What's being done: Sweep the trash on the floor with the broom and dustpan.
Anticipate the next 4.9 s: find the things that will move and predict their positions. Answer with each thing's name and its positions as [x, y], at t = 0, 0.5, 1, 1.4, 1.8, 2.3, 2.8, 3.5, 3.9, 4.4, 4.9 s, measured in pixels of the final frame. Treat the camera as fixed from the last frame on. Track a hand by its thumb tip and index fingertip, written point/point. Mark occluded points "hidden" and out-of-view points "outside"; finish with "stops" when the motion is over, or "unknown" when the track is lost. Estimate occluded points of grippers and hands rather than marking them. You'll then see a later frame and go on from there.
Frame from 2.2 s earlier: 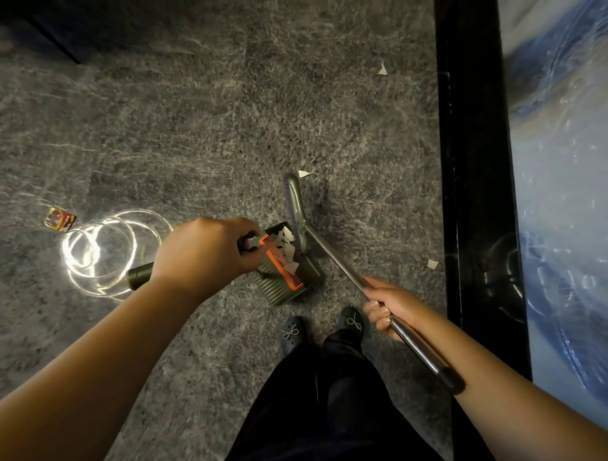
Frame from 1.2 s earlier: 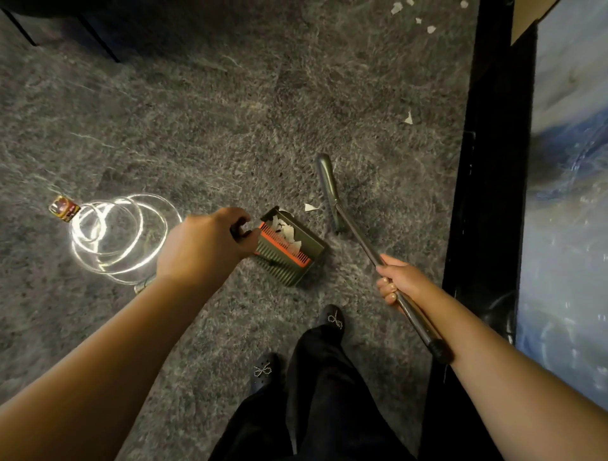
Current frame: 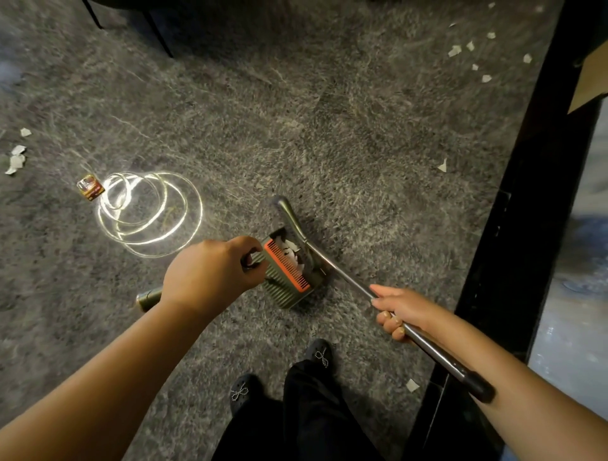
long-handled broom: [342, 273] [366, 309] outside outside outside outside outside outside outside outside outside
green dustpan with orange comb: [285, 271] [293, 304] [406, 442] outside outside outside outside outside outside outside outside
left hand: [264, 260]/[257, 249] [261, 294]/[260, 274] [372, 407]/[386, 390] outside outside outside outside outside outside outside [521, 441]/[508, 411]
right hand: [373, 303]/[370, 285] [383, 355]/[389, 330] outside outside outside outside outside outside outside outside outside

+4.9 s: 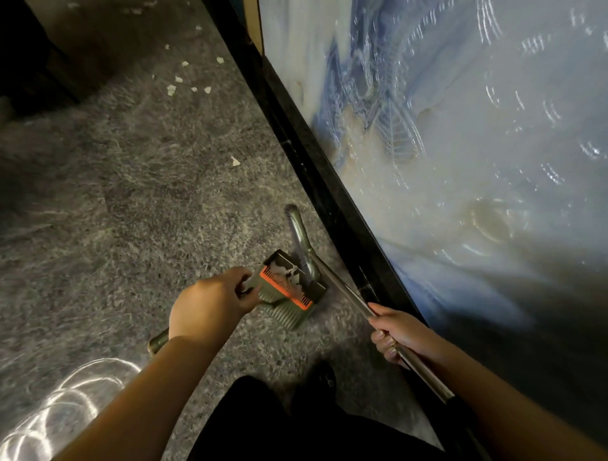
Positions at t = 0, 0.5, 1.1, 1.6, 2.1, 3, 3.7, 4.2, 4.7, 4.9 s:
long-handled broom: [342, 287] [272, 183] [230, 96] [212, 73] [172, 64] [164, 42] outside outside outside outside
green dustpan with orange comb: [285, 292] [176, 181] [136, 82] [104, 32] [66, 16] outside outside outside stops
left hand: [258, 285]/[247, 278] [146, 178]/[136, 168] [103, 74]/[94, 74] [73, 26]/[64, 28] [34, 13]/[30, 9] outside outside outside outside outside
right hand: [367, 316]/[357, 304] [290, 206]/[292, 197] [245, 106]/[250, 106] [221, 80]/[219, 84] [180, 80]/[173, 69] [169, 49]/[164, 43] [173, 1]/outside outside outside outside

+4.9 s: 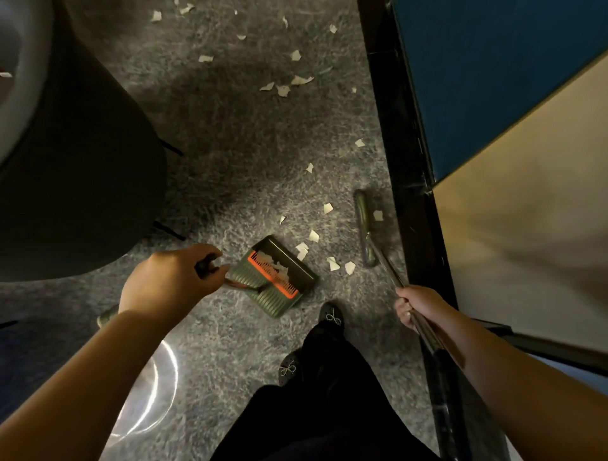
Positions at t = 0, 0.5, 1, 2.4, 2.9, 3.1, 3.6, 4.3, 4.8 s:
long-handled broom: [388, 267] [337, 268] [294, 270] [332, 184] [306, 188] [276, 195] [252, 210] [378, 174] [444, 166]
green dustpan with orange comb: [271, 278] [250, 255] [218, 266] [218, 189] [205, 169] [190, 171] [180, 186] [294, 141] [374, 113]
white paper scrap: [350, 268] [329, 272] hidden hidden hidden hidden hidden hidden hidden
white paper scrap: [302, 251] [302, 251] [284, 253] hidden hidden hidden hidden hidden hidden
left hand: [225, 268]/[219, 254] [211, 242]/[203, 235] [198, 253]/[195, 245] [170, 168]/[166, 162] [169, 148]/[166, 142] [167, 156]/[163, 153] [159, 165]/[156, 160] [268, 133]/[267, 118] [373, 94]/[365, 90]
right hand: [398, 292]/[401, 299] [344, 290]/[348, 290] [305, 291]/[308, 297] [347, 207]/[348, 205] [314, 212]/[313, 208] [288, 222]/[287, 213] [269, 234]/[268, 229] [387, 199]/[391, 199] [446, 190]/[453, 188]

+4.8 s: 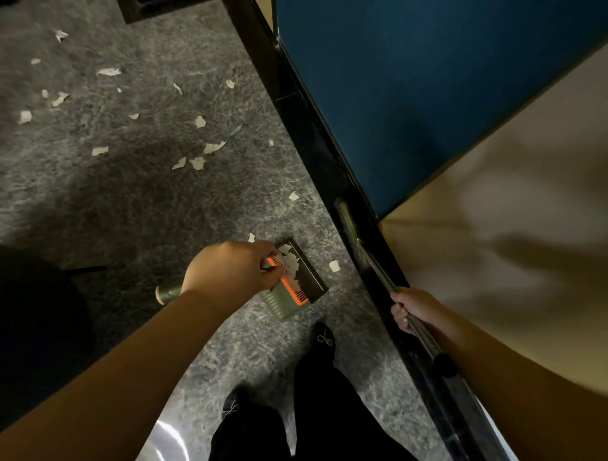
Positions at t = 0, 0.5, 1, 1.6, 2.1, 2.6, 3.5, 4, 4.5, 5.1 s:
long-handled broom: [380, 273] [346, 271] [336, 248] [292, 224] [293, 184] [293, 146] [260, 131] [233, 145] [218, 130] [198, 103]
green dustpan with orange comb: [290, 283] [298, 265] [262, 279] [143, 260] [169, 191] [194, 126] [181, 111] [152, 108] [146, 115] [89, 111]
left hand: [281, 266]/[272, 255] [285, 263]/[271, 258] [226, 293]/[219, 273] [107, 261]/[99, 248] [133, 181]/[123, 169] [173, 115]/[165, 109] [166, 101]/[159, 100] [130, 93]/[129, 90] [125, 102]/[123, 100] [60, 98]/[54, 94]
right hand: [390, 297]/[396, 304] [364, 292]/[372, 296] [358, 274]/[358, 276] [307, 247]/[305, 252] [307, 201]/[306, 203] [305, 161]/[303, 158] [277, 150]/[275, 146] [248, 160]/[244, 160] [237, 138]/[240, 146] [218, 117]/[211, 115]

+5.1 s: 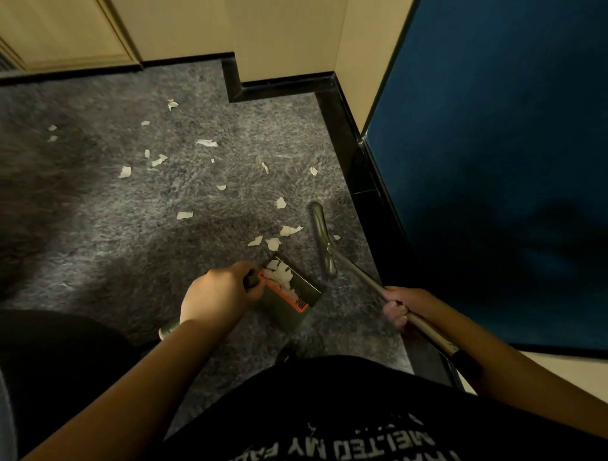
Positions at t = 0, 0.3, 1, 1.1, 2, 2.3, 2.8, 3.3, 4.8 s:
long-handled broom: [363, 277] [342, 265] [291, 224] [283, 214] [294, 200] [308, 194] [320, 194] [304, 204] [343, 162]
green dustpan with orange comb: [283, 295] [249, 287] [213, 249] [213, 238] [233, 199] [241, 187] [247, 196] [232, 205] [264, 135]
left hand: [262, 281]/[253, 271] [226, 272]/[216, 261] [189, 251]/[174, 244] [190, 245]/[177, 240] [211, 212]/[197, 207] [218, 200]/[205, 193] [224, 206]/[211, 199] [214, 219]/[199, 211] [243, 137]/[237, 127]
right hand: [381, 294]/[380, 298] [366, 283]/[363, 284] [314, 231]/[312, 228] [307, 221]/[307, 219] [313, 203]/[308, 198] [333, 193]/[321, 194] [357, 193]/[342, 197] [339, 203]/[331, 198] [362, 191]/[359, 193]

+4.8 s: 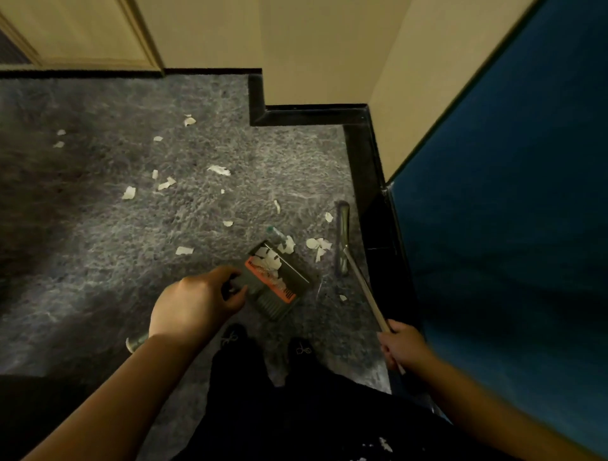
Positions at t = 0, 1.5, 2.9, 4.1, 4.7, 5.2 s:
long-handled broom: [364, 287] [329, 256] [280, 181] [262, 111] [236, 143] [203, 185]
green dustpan with orange comb: [271, 282] [224, 231] [190, 201] [164, 141] [161, 143] [144, 176]
left hand: [243, 287]/[238, 269] [191, 234]/[191, 218] [162, 208]/[151, 201] [138, 134]/[129, 132] [147, 139]/[141, 140] [129, 180]/[123, 182]
right hand: [381, 338]/[377, 334] [331, 292]/[328, 293] [301, 202]/[296, 204] [287, 129]/[280, 126] [258, 154]/[254, 156] [235, 189]/[232, 187]

